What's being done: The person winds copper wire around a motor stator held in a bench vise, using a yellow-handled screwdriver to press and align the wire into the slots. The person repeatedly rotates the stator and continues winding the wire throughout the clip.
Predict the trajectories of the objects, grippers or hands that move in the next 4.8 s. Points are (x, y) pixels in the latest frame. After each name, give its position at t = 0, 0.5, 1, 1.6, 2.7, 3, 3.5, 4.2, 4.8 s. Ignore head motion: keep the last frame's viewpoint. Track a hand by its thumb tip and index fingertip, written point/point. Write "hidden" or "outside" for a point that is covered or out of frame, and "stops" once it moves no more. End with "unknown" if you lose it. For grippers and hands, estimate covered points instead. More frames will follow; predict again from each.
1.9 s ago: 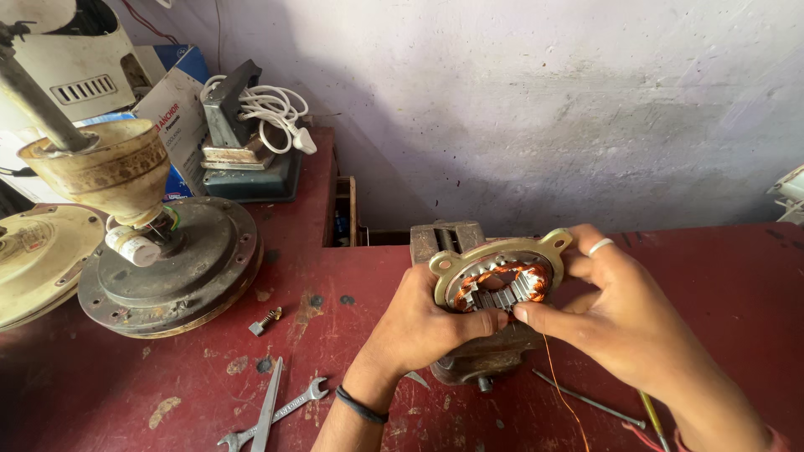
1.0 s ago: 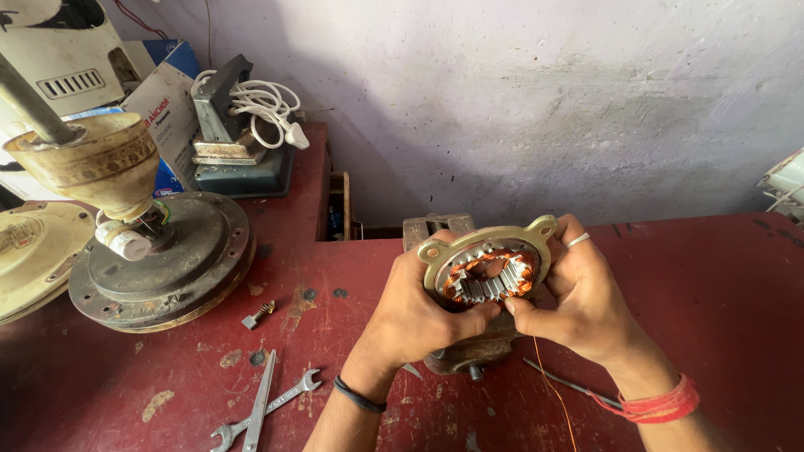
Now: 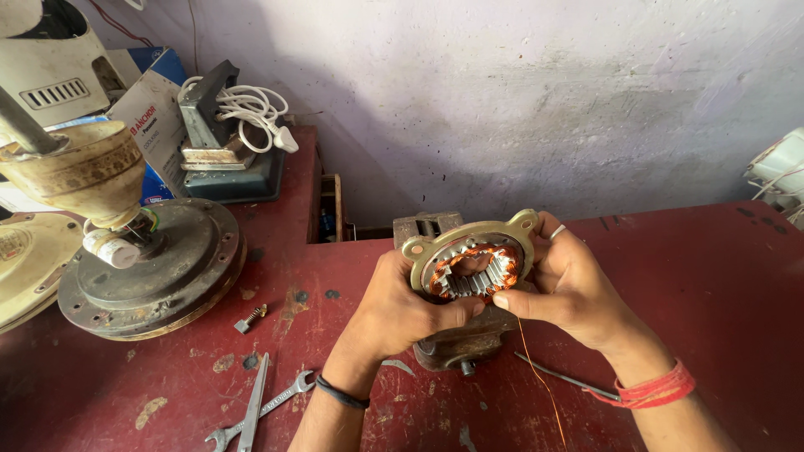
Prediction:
strand of copper wire: (540, 377) (538, 377) (536, 374) (530, 369) (542, 352) (523, 361) (520, 362) (530, 359) (528, 341)
left hand: (479, 312)/(482, 259) (471, 306)/(468, 277) (472, 311)/(475, 270) (475, 307)/(471, 274) (482, 303)/(479, 265) (482, 306)/(481, 257) (481, 300)/(478, 271) (483, 302)/(482, 263) (486, 304)/(485, 259)
right hand: (504, 297)/(505, 234) (498, 295)/(502, 243) (490, 305)/(494, 225) (488, 299)/(483, 239) (568, 387)/(571, 378) (525, 347)/(537, 346) (500, 316)/(508, 328) (506, 308)/(528, 303) (554, 399)/(563, 394)

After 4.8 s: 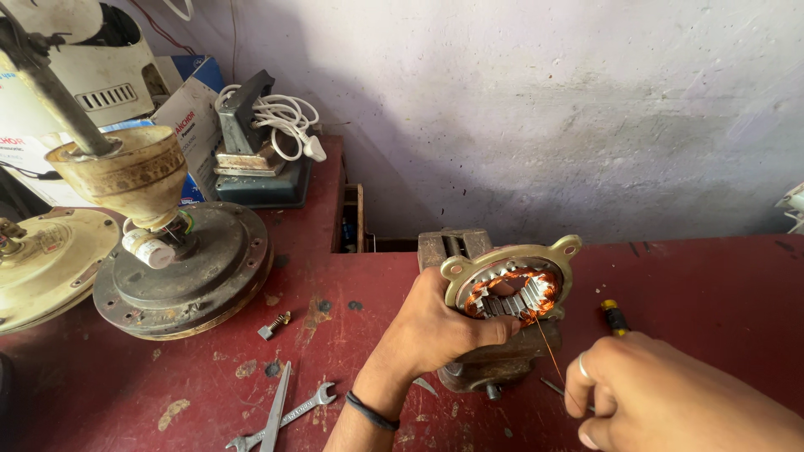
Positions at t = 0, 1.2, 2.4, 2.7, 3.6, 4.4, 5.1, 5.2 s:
strand of copper wire: (558, 370) (570, 386) (562, 393) (562, 397) (567, 405) (567, 396) stops
left hand: (519, 331)/(517, 284) (508, 324)/(514, 286) (497, 320)/(509, 290) (501, 322)/(509, 292) (507, 329)/(512, 292) (516, 336)/(515, 290) (512, 337)/(514, 285) (505, 333)/(503, 281)
right hand: (585, 434)/(594, 429) (541, 318)/(550, 321) (538, 315)/(531, 293) (528, 312)/(525, 293) (545, 355)/(555, 353) (536, 332)/(529, 324) (554, 337)/(557, 336) (536, 323)/(553, 316)

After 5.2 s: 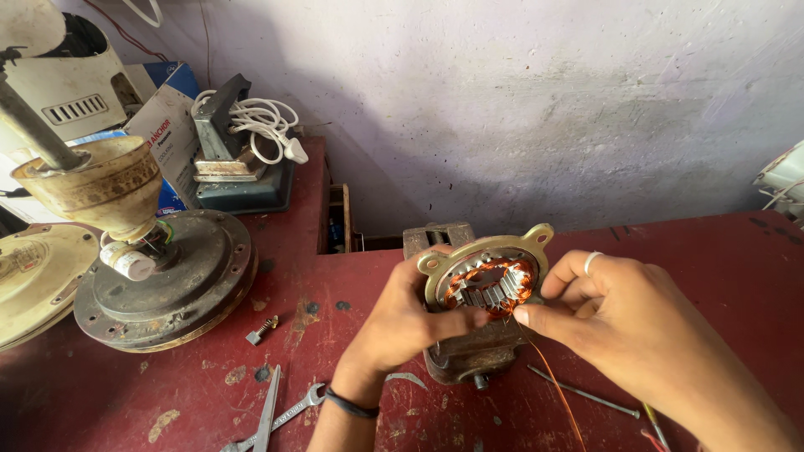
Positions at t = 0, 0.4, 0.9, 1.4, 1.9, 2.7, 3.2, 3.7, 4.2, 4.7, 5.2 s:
strand of copper wire: (554, 379) (545, 380) (542, 380) (553, 382) (548, 382) (555, 383) (544, 383) (537, 381) (545, 383) stops
left hand: (485, 321)/(482, 270) (478, 322)/(472, 279) (479, 321)/(485, 283) (479, 320)/(478, 266) (468, 314)/(476, 294) (465, 320)/(478, 282) (484, 317)/(485, 283) (492, 315)/(488, 277) (488, 318)/(493, 278) (489, 315)/(485, 284) (488, 314)/(486, 280)
right hand: (515, 309)/(532, 301) (499, 312)/(527, 320) (508, 310)/(549, 335) (487, 314)/(504, 312) (516, 310)/(529, 318) (496, 315)/(514, 320) (504, 329)/(526, 341) (506, 321)/(517, 340) (507, 321)/(521, 336) (506, 324)/(520, 338) (518, 327)/(517, 308)

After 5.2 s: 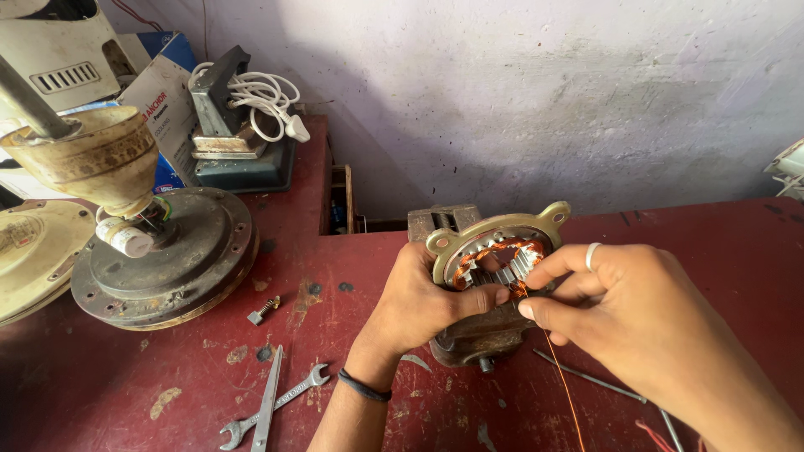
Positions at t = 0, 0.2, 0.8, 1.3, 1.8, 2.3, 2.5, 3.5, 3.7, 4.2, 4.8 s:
strand of copper wire: (560, 374) (554, 374) (553, 376) (541, 339) (531, 361) (570, 361) (568, 400) (579, 350) (581, 353) (584, 383) (564, 375)
yellow-handled screwdriver: (667, 421) (667, 421) (667, 421) (667, 421) (667, 421) (667, 421) (667, 421) (667, 421) (667, 421) (667, 421) (678, 372)
right hand: (532, 312)/(531, 293) (525, 323)/(521, 280) (523, 316)/(519, 300) (610, 414)/(616, 409) (584, 321)/(587, 319) (574, 381)/(562, 392) outside (522, 296)/(524, 235) (525, 298)/(524, 237) (522, 291)/(540, 222) (649, 404)/(660, 364)

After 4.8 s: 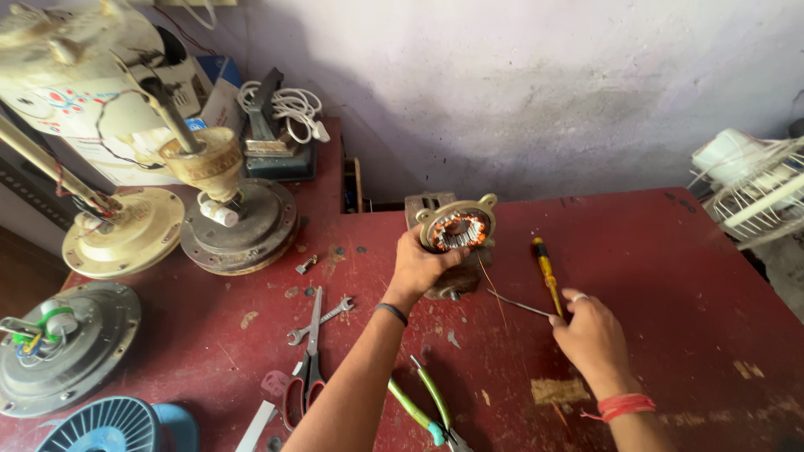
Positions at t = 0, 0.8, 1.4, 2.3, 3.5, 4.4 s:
yellow-handled screwdriver: (551, 285) (534, 312) (534, 307) (510, 310) (522, 314) (545, 283)
right hand: (553, 317)/(564, 294) (490, 268)/(495, 263) (492, 266)/(498, 264) (477, 262)/(486, 265) (485, 266)/(492, 267) (492, 253)/(497, 260)

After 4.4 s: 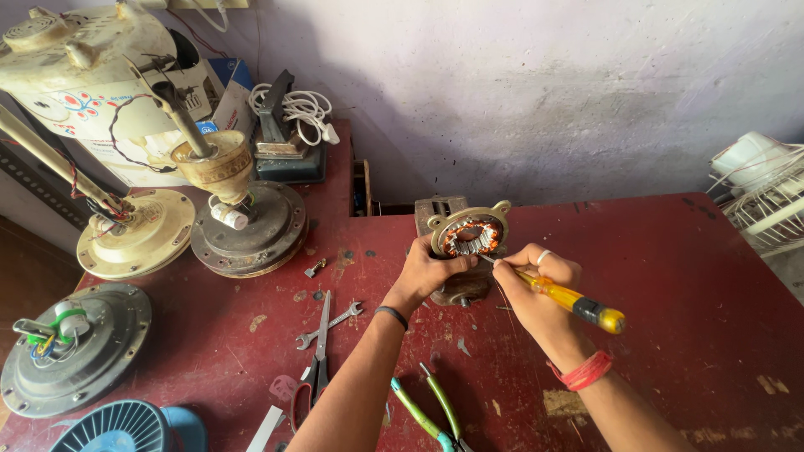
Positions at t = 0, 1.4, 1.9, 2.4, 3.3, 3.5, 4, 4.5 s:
yellow-handled screwdriver: (555, 293) (539, 316) (532, 328) (531, 332) (535, 331) (544, 327) (544, 322) (530, 330)
right hand: (501, 261)/(506, 268) (488, 273)/(491, 271) (485, 280)/(491, 279) (486, 282)/(491, 284) (493, 284)/(503, 284) (496, 281)/(503, 280) (495, 276)/(502, 274) (493, 284)/(503, 281)

